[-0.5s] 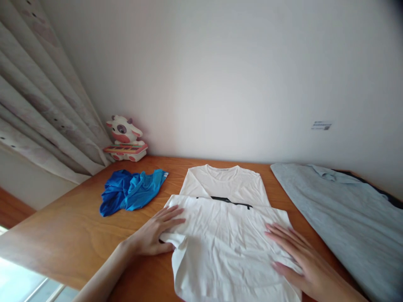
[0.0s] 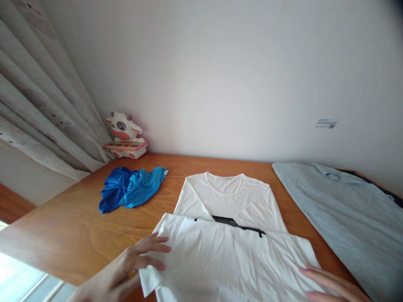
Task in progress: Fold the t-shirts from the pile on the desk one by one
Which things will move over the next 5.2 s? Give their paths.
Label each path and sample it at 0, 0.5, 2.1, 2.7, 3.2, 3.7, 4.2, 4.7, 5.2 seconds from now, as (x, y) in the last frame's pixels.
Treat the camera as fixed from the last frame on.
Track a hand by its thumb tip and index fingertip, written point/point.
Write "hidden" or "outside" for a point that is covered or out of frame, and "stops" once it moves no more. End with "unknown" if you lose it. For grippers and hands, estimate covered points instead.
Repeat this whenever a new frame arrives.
white t-shirt: (232, 239) (228, 232) (230, 228) (235, 229) (232, 234) (225, 228) stops
left hand: (145, 282)/(162, 272) (184, 184)/(181, 190) (164, 215)/(150, 223) (153, 242)/(148, 249) (135, 257)/(123, 271) (176, 227)/(177, 220) (209, 193)/(205, 183) (190, 187)/(186, 178) (207, 190)/(207, 181)

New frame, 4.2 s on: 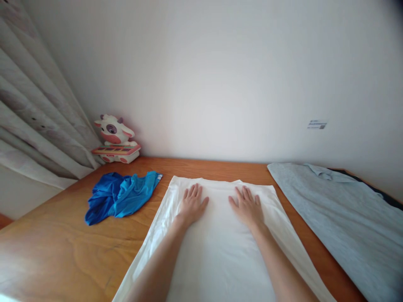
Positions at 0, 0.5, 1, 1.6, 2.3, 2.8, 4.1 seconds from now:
white t-shirt: (222, 237) (222, 237) (222, 237) (222, 237) (222, 237) (222, 237) (244, 232)
left hand: (205, 199)/(200, 188) (185, 192)/(181, 183) (202, 195)/(203, 186) (212, 205)/(212, 195) (210, 205)/(212, 195) (186, 191)/(185, 185) (211, 181)/(209, 181)
right hand: (231, 199)/(237, 189) (252, 195)/(256, 187) (240, 192)/(239, 186) (225, 203)/(224, 196) (228, 204)/(224, 196) (248, 196)/(247, 191) (293, 234)/(296, 235)

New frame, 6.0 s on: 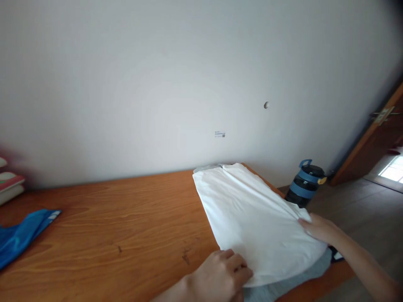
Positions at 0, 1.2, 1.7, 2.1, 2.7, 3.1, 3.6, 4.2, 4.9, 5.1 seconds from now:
white t-shirt: (258, 226) (91, 231) stops
blue marathon t-shirt: (20, 235) (20, 235) (20, 235) (20, 235) (20, 235) (20, 235) outside (141, 229) (152, 220) (142, 225)
left hand: (246, 290)/(252, 281) (203, 221)/(206, 220) (201, 215)/(204, 215) (189, 221)/(193, 222) (105, 241)/(113, 238) (89, 242)/(97, 231) (22, 257)/(37, 253) (94, 243)/(93, 227) (38, 242)/(49, 228) (83, 239)/(86, 229)

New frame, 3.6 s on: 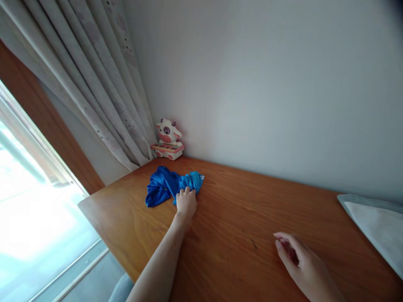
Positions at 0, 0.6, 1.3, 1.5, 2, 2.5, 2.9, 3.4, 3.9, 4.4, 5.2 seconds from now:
blue marathon t-shirt: (171, 185) (253, 222) (260, 219) (253, 218) (262, 254) (262, 273) (281, 268) (276, 274) (265, 287) (276, 287) (266, 274)
left hand: (194, 195)/(196, 196) (235, 216)/(232, 201) (204, 192)/(207, 185) (226, 207)/(225, 198) (251, 246)/(245, 247) (236, 215)/(231, 216) (227, 193)/(223, 198) (242, 227)/(249, 215) (268, 245)/(261, 241) (245, 236)/(243, 231) (237, 231)/(229, 215)

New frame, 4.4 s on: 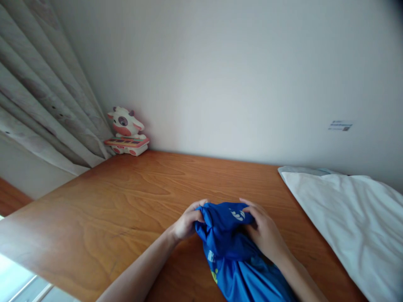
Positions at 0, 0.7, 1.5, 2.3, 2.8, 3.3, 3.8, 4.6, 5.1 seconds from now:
blue marathon t-shirt: (238, 252) (233, 245) (239, 242) (241, 242) (237, 242) stops
left hand: (206, 219)/(205, 214) (202, 216)/(195, 203) (182, 189)/(187, 192) (182, 191)/(184, 190) (182, 195)/(184, 187) (199, 202)/(198, 199) (193, 186)/(193, 184) (198, 223)/(201, 209) (200, 201)/(198, 203)
right hand: (246, 220)/(241, 213) (247, 220)/(247, 217) (289, 199)/(280, 203) (271, 210)/(271, 203) (272, 211)/(268, 204) (266, 207)/(263, 209) (274, 203)/(274, 202) (275, 211)/(269, 211) (274, 206)/(272, 208)

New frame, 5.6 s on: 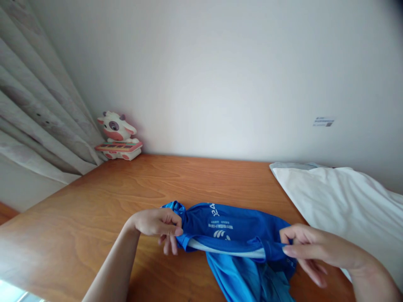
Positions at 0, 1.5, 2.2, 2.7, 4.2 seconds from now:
blue marathon t-shirt: (236, 243) (219, 210) (221, 218) (222, 222) (222, 217)
left hand: (186, 226)/(177, 235) (187, 211)/(191, 214) (197, 216)/(198, 198) (196, 216)/(190, 191) (223, 239)/(225, 229)
right hand: (276, 235)/(284, 245) (251, 208)/(248, 203) (247, 212)/(246, 202) (247, 218)/(254, 201) (246, 204)/(253, 215)

